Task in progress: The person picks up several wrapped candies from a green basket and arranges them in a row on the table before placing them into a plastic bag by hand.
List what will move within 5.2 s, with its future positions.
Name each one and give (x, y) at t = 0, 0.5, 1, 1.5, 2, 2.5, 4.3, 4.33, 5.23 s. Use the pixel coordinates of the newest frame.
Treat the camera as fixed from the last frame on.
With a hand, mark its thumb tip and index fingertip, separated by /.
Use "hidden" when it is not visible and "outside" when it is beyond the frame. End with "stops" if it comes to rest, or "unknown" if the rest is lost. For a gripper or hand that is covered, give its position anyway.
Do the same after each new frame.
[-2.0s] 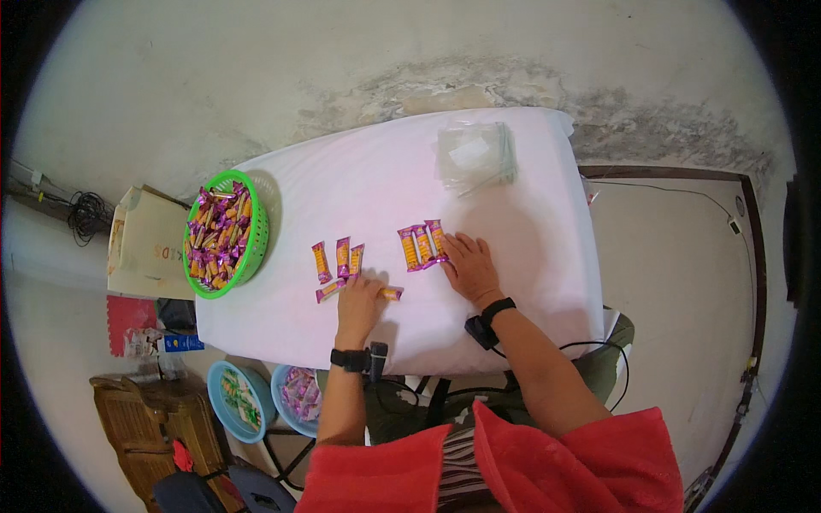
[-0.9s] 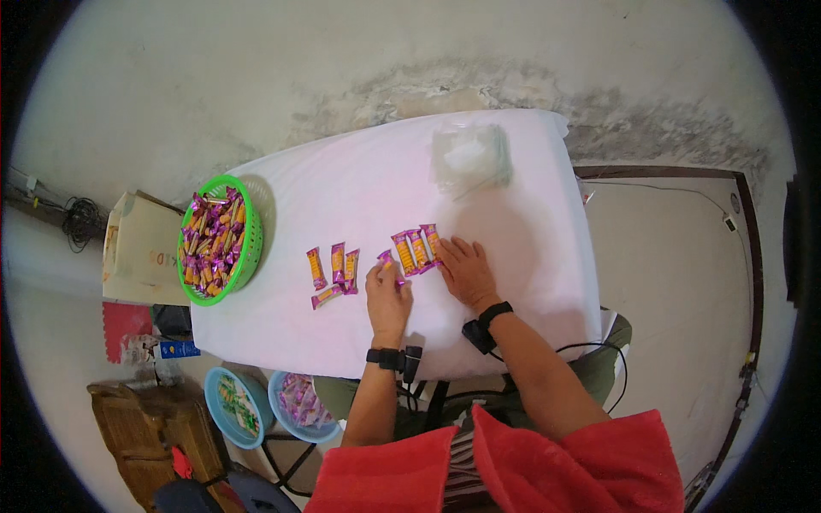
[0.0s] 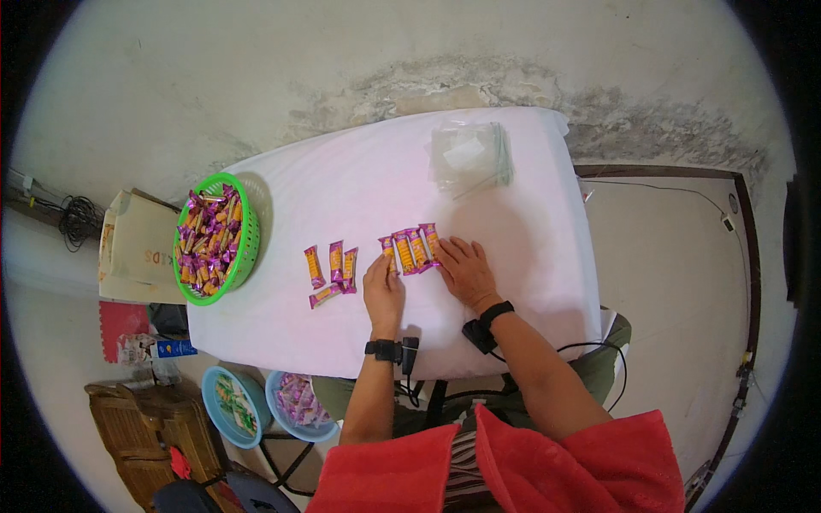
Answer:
purple and orange wrapped candy: (349, 268) (351, 268) (371, 287) (376, 287) (376, 261) stops
purple and orange wrapped candy: (336, 260) (336, 260) (336, 260) (336, 260) (336, 260) (336, 260) (360, 268) stops
left hand: (391, 274)/(387, 257) (361, 287)/(347, 275) (360, 292)/(357, 281) (391, 301)/(372, 283) (381, 284)/(373, 258) (371, 282)/(361, 263) (367, 290)/(358, 270) (368, 289)/(359, 269) (323, 316)/(317, 306)

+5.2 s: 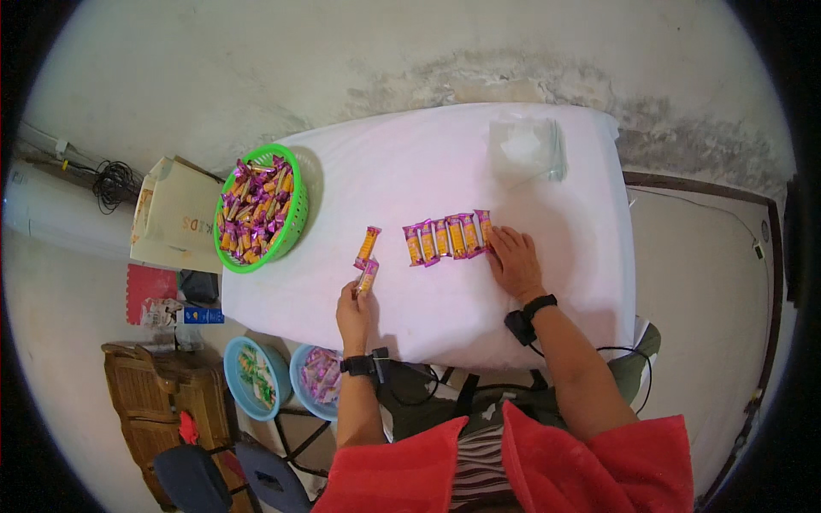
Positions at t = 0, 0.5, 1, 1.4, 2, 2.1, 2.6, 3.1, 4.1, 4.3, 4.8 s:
purple and orange wrapped candy: (428, 244) (428, 244) (428, 244) (428, 244) (428, 244) (428, 244) (428, 244) (428, 244) (428, 244) (427, 244) (403, 235)
purple and orange wrapped candy: (414, 246) (414, 246) (414, 246) (414, 246) (414, 246) (414, 246) (414, 246) (414, 246) (414, 246) (407, 239) (386, 230)
purple and orange wrapped candy: (367, 278) (380, 287) (397, 256) (402, 254) (402, 254) (402, 254) (402, 254) (399, 254) (371, 230) stops
purple and orange wrapped candy: (367, 246) (367, 246) (367, 246) (366, 246) (366, 255) (364, 254) (379, 256) (386, 252) (357, 233) (350, 237) (350, 237)
left hand: (363, 294)/(357, 284) (368, 299)/(362, 287) (400, 266)/(392, 255) (368, 265)/(355, 253) (365, 264)/(350, 253) (371, 260)/(353, 253) (381, 267)/(373, 259) (414, 270)/(394, 237) (392, 251)/(378, 214) (436, 272)/(427, 222) (414, 251)/(406, 214)

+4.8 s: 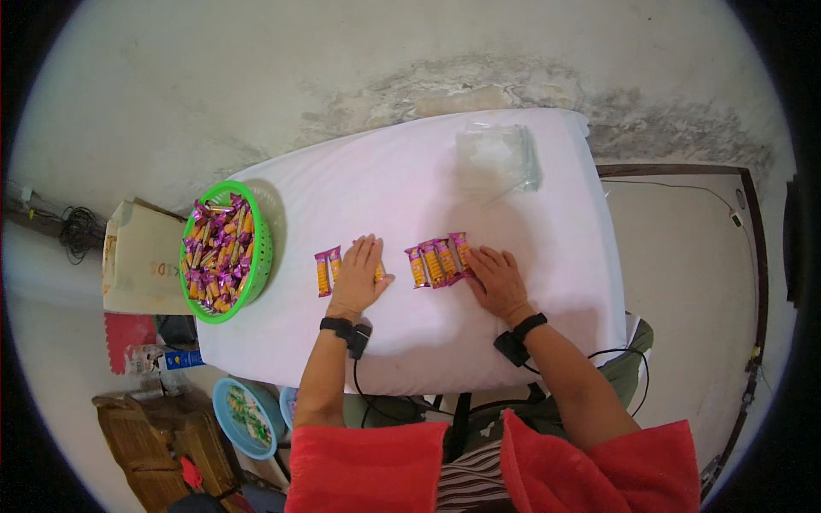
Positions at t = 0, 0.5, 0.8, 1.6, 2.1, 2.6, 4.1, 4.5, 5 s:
purple and orange wrapped candy: (463, 251) (463, 251) (463, 251) (463, 251) (450, 252) (419, 248) (419, 248) (415, 250) (411, 250)
purple and orange wrapped candy: (446, 259) (446, 259) (446, 259) (446, 259) (436, 254) (403, 252) (403, 252) (399, 255) (397, 255)
purple and orange wrapped candy: (432, 263) (432, 263) (430, 263) (399, 258) (380, 255) stops
purple and orange wrapped candy: (418, 268) (418, 268) (416, 266) (384, 261) (366, 258) (367, 259) hidden (367, 258) (367, 258)
purple and orange wrapped candy: (377, 267) (364, 265) (357, 263) stops
left hand: (391, 279)/(378, 242) (406, 277)/(391, 235) (448, 286)/(433, 239) (414, 271)/(404, 229) (456, 270)/(452, 233) (386, 260)/(360, 229) (410, 274)/(390, 229) (426, 269)/(420, 230) (364, 271)/(339, 236)

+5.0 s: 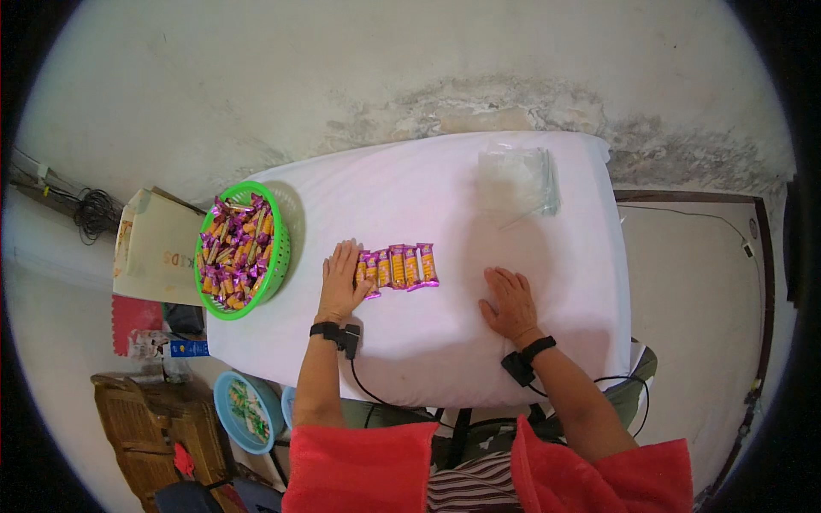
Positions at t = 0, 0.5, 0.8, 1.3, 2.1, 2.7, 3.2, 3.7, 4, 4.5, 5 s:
clear plastic zip bag: hidden hidden hidden hidden hidden (512, 184) (511, 187) (524, 248) (514, 302) (508, 344) (496, 348)
left hand: (378, 281)/(356, 245) (385, 298)/(368, 255) (370, 294)/(346, 255) (389, 293)/(370, 250) (424, 291)/(414, 242) (480, 332)/(467, 299) (481, 332)/(474, 308) (485, 309)/(478, 292) (511, 325)/(511, 321) (480, 336)/(481, 334) (510, 372)/(515, 358)
right hand: (485, 302)/(488, 272) (485, 303)/(488, 271) (485, 303)/(488, 271) (485, 303)/(488, 272) (480, 304)/(484, 274) (481, 291)/(483, 272) (533, 212)/(527, 203) (528, 264)/(528, 262) (516, 327)/(523, 323) (533, 332)/(537, 328) (520, 344)/(520, 345)

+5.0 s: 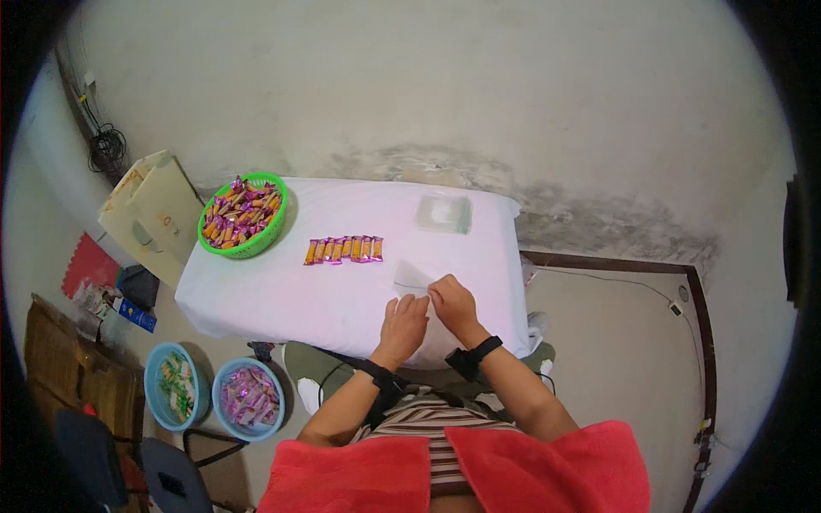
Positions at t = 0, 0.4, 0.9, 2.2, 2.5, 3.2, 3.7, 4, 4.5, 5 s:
purple and orange wrapped candy: (377, 249) (377, 249) (377, 249) (376, 252) (395, 275) (441, 288) (439, 282) (440, 280) (441, 274) (441, 269)
clear plastic zip bag: (416, 289) (425, 221) (432, 260) (427, 276) stops
left hand: (426, 320)/(429, 300) (437, 265)/(437, 252) (444, 295)/(445, 278) (380, 268)/(380, 268) (392, 300)/(393, 294) (430, 316)/(433, 298) (427, 321)/(427, 301) stops
right hand: (432, 291)/(433, 291) (442, 233)/(439, 227) (449, 279)/(448, 275) (444, 295)/(446, 293) (444, 294)/(445, 290) (439, 300)/(439, 293) (436, 306)/(437, 287) (434, 300)/(437, 280) (438, 291)/(438, 278) (439, 289)/(440, 278)

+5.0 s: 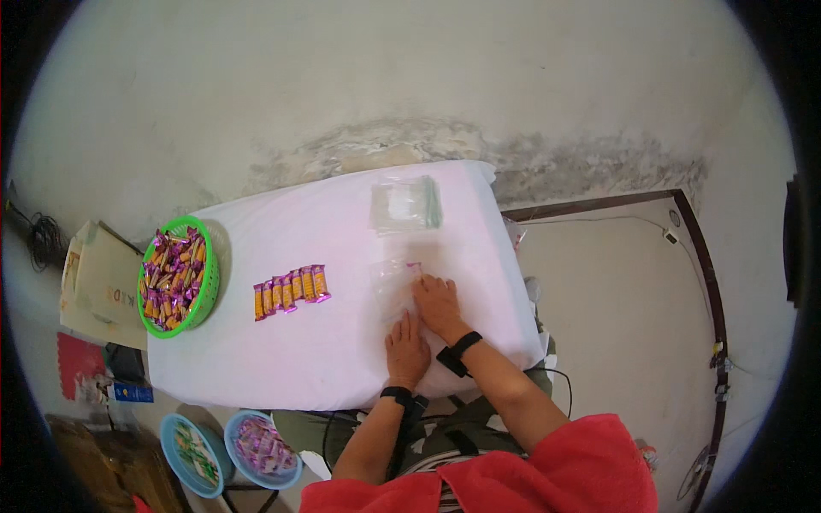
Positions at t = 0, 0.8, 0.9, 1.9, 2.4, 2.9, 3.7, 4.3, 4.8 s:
purple and orange wrapped candy: (321, 282) (321, 282) (321, 282) (321, 282) (329, 296) (410, 342) (403, 315) (409, 288) (410, 277)
left hand: (422, 340)/(414, 316) (408, 322)/(408, 317) (408, 322)/(408, 318) (349, 316)/(344, 300) (337, 310)/(336, 305) (409, 362)/(413, 351) (395, 338)/(391, 331) stops
right hand: (420, 297)/(417, 284) (418, 298)/(420, 288) (418, 297)/(420, 288) (427, 320)/(425, 312) (418, 323)/(416, 319) (417, 321)/(416, 318) (402, 340)/(398, 325) (413, 305)/(408, 297) (416, 299)/(411, 291)

